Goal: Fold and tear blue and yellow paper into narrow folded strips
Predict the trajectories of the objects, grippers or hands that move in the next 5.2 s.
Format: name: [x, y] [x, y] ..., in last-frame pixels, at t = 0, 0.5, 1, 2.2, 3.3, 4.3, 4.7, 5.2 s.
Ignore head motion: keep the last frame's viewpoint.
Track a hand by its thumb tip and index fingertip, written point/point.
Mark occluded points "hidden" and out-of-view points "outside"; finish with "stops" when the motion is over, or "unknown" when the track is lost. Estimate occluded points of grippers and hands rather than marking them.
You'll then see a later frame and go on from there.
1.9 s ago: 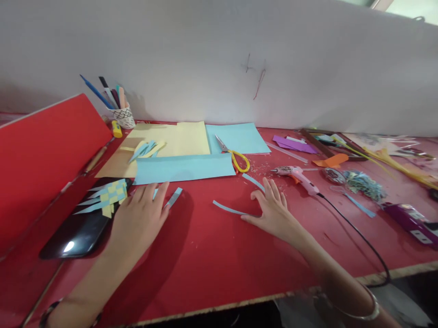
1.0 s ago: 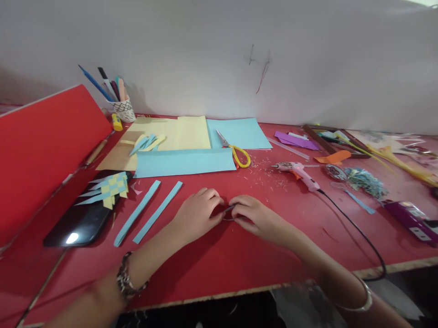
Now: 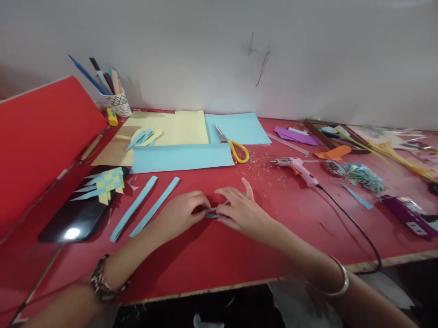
narrow folded blue paper strip: [215, 213] [215, 208] [214, 208] [214, 205] [214, 206] [220, 201] [221, 196] [221, 195]
left hand: [205, 210]/[208, 213] [206, 203]/[208, 210] [207, 212]/[207, 212] [208, 210]/[207, 213] [208, 206]/[206, 214] [204, 201]/[201, 211] [200, 195]/[195, 209] [199, 196]/[195, 207]
right hand: [218, 215]/[219, 216] [221, 206]/[224, 212] [218, 209]/[222, 212] [218, 204]/[221, 212] [217, 206]/[223, 216] [223, 206]/[224, 209] [227, 203]/[225, 200] [229, 197]/[226, 191]

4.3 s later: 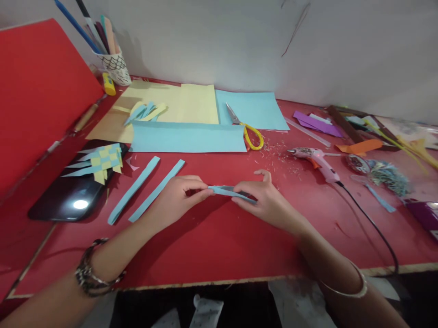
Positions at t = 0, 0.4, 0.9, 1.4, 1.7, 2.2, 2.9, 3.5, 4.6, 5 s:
narrow folded blue paper strip: [230, 191] [232, 186] [233, 185] [226, 194] [224, 195] [229, 189] [225, 173] [221, 168] [226, 176] [220, 190]
left hand: [213, 190]/[208, 200] [209, 183]/[201, 198] [207, 184]/[202, 196] [216, 194]/[211, 205] [216, 194]/[213, 201] [202, 181]/[199, 193] [189, 169]/[187, 181] [185, 167]/[183, 174] [193, 170]/[192, 158] [208, 196]/[211, 209]
right hand: [233, 197]/[234, 200] [237, 194]/[235, 190] [241, 188]/[237, 181] [228, 196]/[228, 200] [229, 195]/[226, 202] [233, 196]/[233, 199] [250, 176]/[250, 186] [256, 168]/[257, 179] [259, 174]/[254, 186] [237, 179]/[232, 194]

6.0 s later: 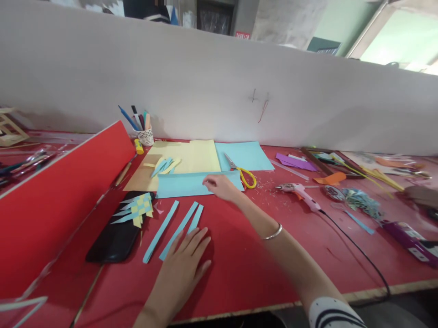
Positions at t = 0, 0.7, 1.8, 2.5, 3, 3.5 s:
narrow folded blue paper strip: [194, 223] [186, 222] [179, 224] stops
narrow folded blue paper strip: [180, 229] [179, 228] [169, 227] stops
long yellow paper sheet: [203, 157] [202, 151] [237, 211] [190, 250] [202, 252] [213, 254]
long creased blue paper sheet: [197, 184] [197, 184] [197, 184] [197, 184] [218, 183] [219, 165]
left hand: [204, 256]/[211, 239] [195, 248]/[204, 233] [224, 271]/[231, 246] [155, 287]/[165, 272] unknown
right hand: [207, 184]/[203, 186] [214, 161]/[211, 158] [262, 263]/[263, 225] [246, 197]/[235, 187] [241, 179]/[239, 184] [233, 177]/[228, 171]

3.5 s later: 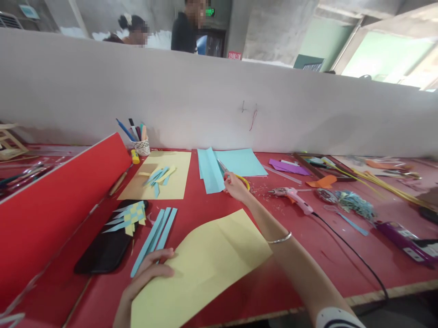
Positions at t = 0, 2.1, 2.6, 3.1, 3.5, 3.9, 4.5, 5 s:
long yellow paper sheet: [205, 260] [215, 225] [224, 227] [251, 244] [222, 245] [221, 249] [221, 253] [219, 255]
left hand: [159, 274]/[174, 276] [196, 246]/[199, 248] [187, 256]/[192, 257] [233, 309]/[237, 296] [212, 176]/[211, 177] [221, 192]/[221, 191] [216, 191]/[212, 202] [217, 191]/[210, 202]
right hand: [226, 182]/[221, 176] [244, 231]/[248, 231] [265, 232]/[255, 216] [255, 234]/[245, 234] [225, 217]/[219, 219] [221, 192]/[221, 197] stops

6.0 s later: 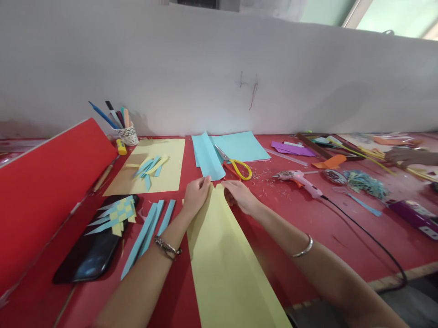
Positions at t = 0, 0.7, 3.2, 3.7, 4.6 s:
long yellow paper sheet: [226, 255] [233, 257] [230, 228] [224, 221] [220, 212]
left hand: [210, 178]/[204, 190] [210, 179]/[201, 190] [196, 173]/[195, 177] [199, 173]/[195, 187] [193, 171]/[186, 186]
right hand: [221, 183]/[222, 194] [217, 186]/[222, 196] [224, 180]/[230, 191] [230, 178]/[235, 189] unknown

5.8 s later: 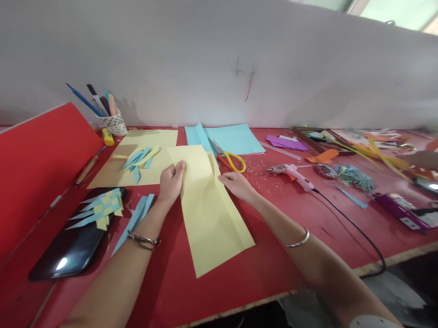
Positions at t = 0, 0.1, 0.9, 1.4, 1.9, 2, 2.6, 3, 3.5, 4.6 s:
long yellow paper sheet: [209, 206] [209, 205] [208, 198] [206, 191] [203, 185] [204, 185] [203, 185] [203, 184] [201, 181] [204, 180]
left hand: [183, 162]/[179, 177] [182, 161]/[177, 177] [174, 159]/[169, 176] [183, 165]/[176, 178] [182, 163]/[176, 177] [183, 163]/[177, 177] [183, 163]/[176, 177] [183, 163]/[179, 177] [181, 163]/[178, 177] [189, 167]/[183, 180]
right hand: [218, 176]/[230, 184] [219, 176]/[231, 184] [218, 176]/[228, 185] [223, 173]/[229, 182] [223, 172]/[230, 180] [222, 172]/[230, 180] [224, 173]/[231, 181] [225, 171]/[233, 179] stops

